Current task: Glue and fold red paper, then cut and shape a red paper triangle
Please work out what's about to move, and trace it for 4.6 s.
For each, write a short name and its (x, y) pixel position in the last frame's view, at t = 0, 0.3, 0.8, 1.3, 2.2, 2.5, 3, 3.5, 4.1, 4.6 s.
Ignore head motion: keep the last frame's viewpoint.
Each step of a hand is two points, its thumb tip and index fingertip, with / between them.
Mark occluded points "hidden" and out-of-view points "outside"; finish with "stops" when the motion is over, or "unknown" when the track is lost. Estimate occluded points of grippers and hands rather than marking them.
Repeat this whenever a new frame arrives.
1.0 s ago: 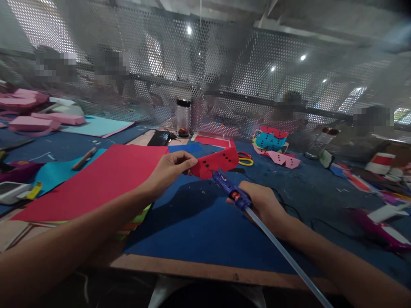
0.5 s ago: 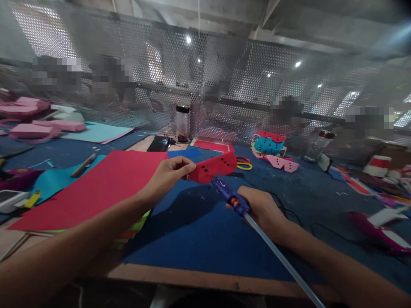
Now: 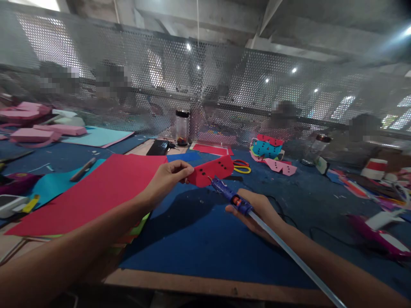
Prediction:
red paper glasses: (211, 170) (209, 169) (178, 151) (169, 150) (167, 149) (167, 148) (178, 151) (217, 170) stops
blue hot glue gun: (234, 198) (236, 195) (237, 180) (214, 169) (211, 169) (211, 169) (227, 168) (239, 197) (235, 202) (235, 202)
left hand: (195, 168)/(192, 174) (193, 167)/(190, 171) (165, 155)/(163, 158) (155, 154)/(154, 155) (153, 153)/(151, 155) (153, 153)/(152, 156) (165, 154)/(164, 158) (203, 169)/(198, 173) (199, 169)/(195, 174) (199, 170)/(195, 175)
right hand: (228, 207)/(240, 209) (229, 205)/(243, 209) (228, 193)/(233, 197) (208, 178)/(223, 189) (206, 178)/(216, 185) (205, 178)/(216, 184) (218, 179)/(225, 188) (234, 208)/(243, 208) (237, 214)/(240, 211) (236, 212)/(239, 209)

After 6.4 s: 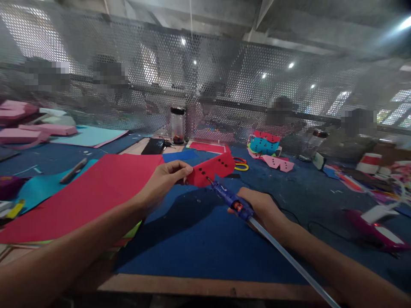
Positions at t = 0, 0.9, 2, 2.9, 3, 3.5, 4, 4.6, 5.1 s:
red paper glasses: (211, 169) (212, 169) (213, 170) (206, 168) (207, 166) (205, 165) (207, 169) (210, 174) (216, 179)
blue hot glue gun: (234, 201) (233, 200) (235, 200) (247, 188) (251, 183) (277, 166) (276, 174) (276, 182) (277, 185)
left hand: (195, 168)/(190, 175) (195, 169)/(190, 176) (196, 169)/(191, 175) (192, 167)/(189, 172) (192, 166)/(189, 171) (191, 165)/(187, 170) (193, 167)/(189, 170) (195, 172)/(192, 173) (199, 176)/(196, 178)
right hand: (236, 210)/(239, 208) (232, 211)/(237, 208) (236, 211)/(239, 208) (239, 196)/(242, 191) (243, 190)/(246, 186) (277, 174)/(281, 164) (275, 182)/(282, 176) (276, 189)/(284, 184) (279, 188)/(285, 182)

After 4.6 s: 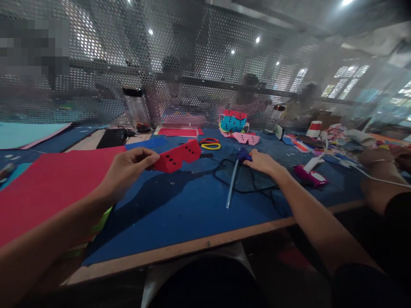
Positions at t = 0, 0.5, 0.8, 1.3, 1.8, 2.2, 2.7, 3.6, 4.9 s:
red paper glasses: (179, 157) (184, 160) (189, 164) (195, 174) (196, 176) (194, 176) (192, 176) (196, 177) (187, 173)
left hand: (160, 156)/(159, 159) (164, 159)/(163, 162) (167, 162)/(167, 164) (171, 170)/(172, 173) (174, 171)/(174, 172) (172, 170)/(172, 174) (171, 170)/(171, 172) (216, 176)/(206, 169) (198, 170)/(200, 172)
right hand: (244, 161)/(251, 156) (246, 160)/(252, 154) (224, 144)/(218, 139) (212, 147)/(209, 145) (213, 150)/(210, 148) (213, 152)/(211, 150) (212, 152)/(209, 151) (209, 158)/(207, 159) (203, 166)/(203, 170)

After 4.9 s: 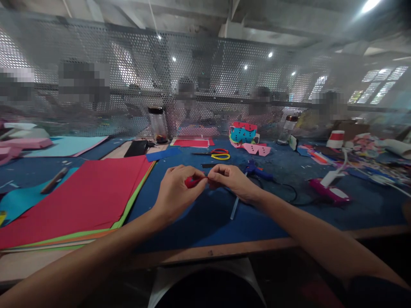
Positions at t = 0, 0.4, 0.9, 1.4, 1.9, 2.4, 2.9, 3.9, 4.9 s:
red paper glasses: (195, 181) (192, 179) (191, 180) (193, 182) (193, 182) (194, 184) (205, 179) (191, 186) (197, 184)
left hand: (205, 179)/(206, 181) (203, 177)/(204, 180) (204, 176)/(206, 178) (203, 179)/(205, 179) (203, 179)/(206, 179) (203, 180)/(206, 181) (205, 178)/(205, 181) (168, 175)/(175, 170) (176, 180)/(177, 180)
right hand: (209, 175)/(209, 179) (211, 169)/(211, 169) (210, 178)/(208, 175) (211, 179)/(209, 179) (210, 180)/(209, 180) (209, 181)/(208, 182) (211, 182)/(209, 183) (222, 173)/(220, 174) (196, 168)/(195, 171)

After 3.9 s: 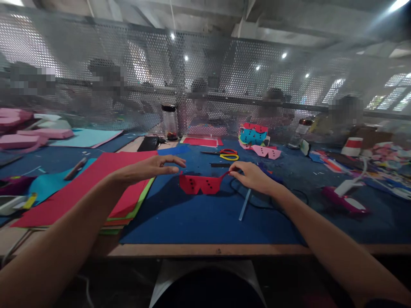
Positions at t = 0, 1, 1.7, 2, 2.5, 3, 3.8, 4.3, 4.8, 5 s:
red paper glasses: (200, 184) (207, 182) (208, 188) (204, 183) (205, 183) (202, 194) (197, 195) (194, 197) (193, 203) (192, 202)
left hand: (180, 171)/(186, 167) (187, 177)/(188, 177) (191, 176)/(192, 170) (190, 164)/(185, 166) (197, 164)/(190, 166) (199, 167)/(194, 169) (200, 166)/(198, 168) stops
right hand: (231, 173)/(229, 174) (208, 166)/(206, 169) (198, 175)/(197, 176) (198, 170)/(197, 172) (198, 171)/(196, 171) (203, 164)/(198, 164) (202, 164)/(201, 166) (203, 161)/(202, 164) (202, 166)/(202, 165) (203, 166)/(201, 166)

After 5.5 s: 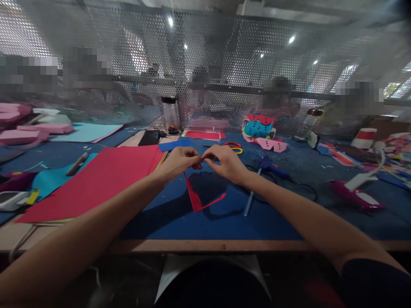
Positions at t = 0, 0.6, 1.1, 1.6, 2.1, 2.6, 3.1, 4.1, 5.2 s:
red paper glasses: (193, 196) (195, 196) (195, 195) (194, 197) (195, 197) (194, 199) (194, 199) (194, 197) (191, 187)
left hand: (201, 160)/(202, 162) (202, 157)/(202, 162) (202, 159)/(202, 162) (202, 160)/(203, 162) (202, 159)/(202, 162) (202, 160)/(203, 163) (202, 160)/(203, 162) (202, 160)/(204, 161) (193, 155)/(195, 154)
right hand: (206, 160)/(203, 160) (205, 160)/(202, 160) (204, 160)/(205, 160) (206, 161)/(206, 162) (205, 160)/(206, 161) (206, 160)/(206, 164) (205, 161)/(205, 163) (206, 158)/(205, 161) (198, 169)/(200, 171)

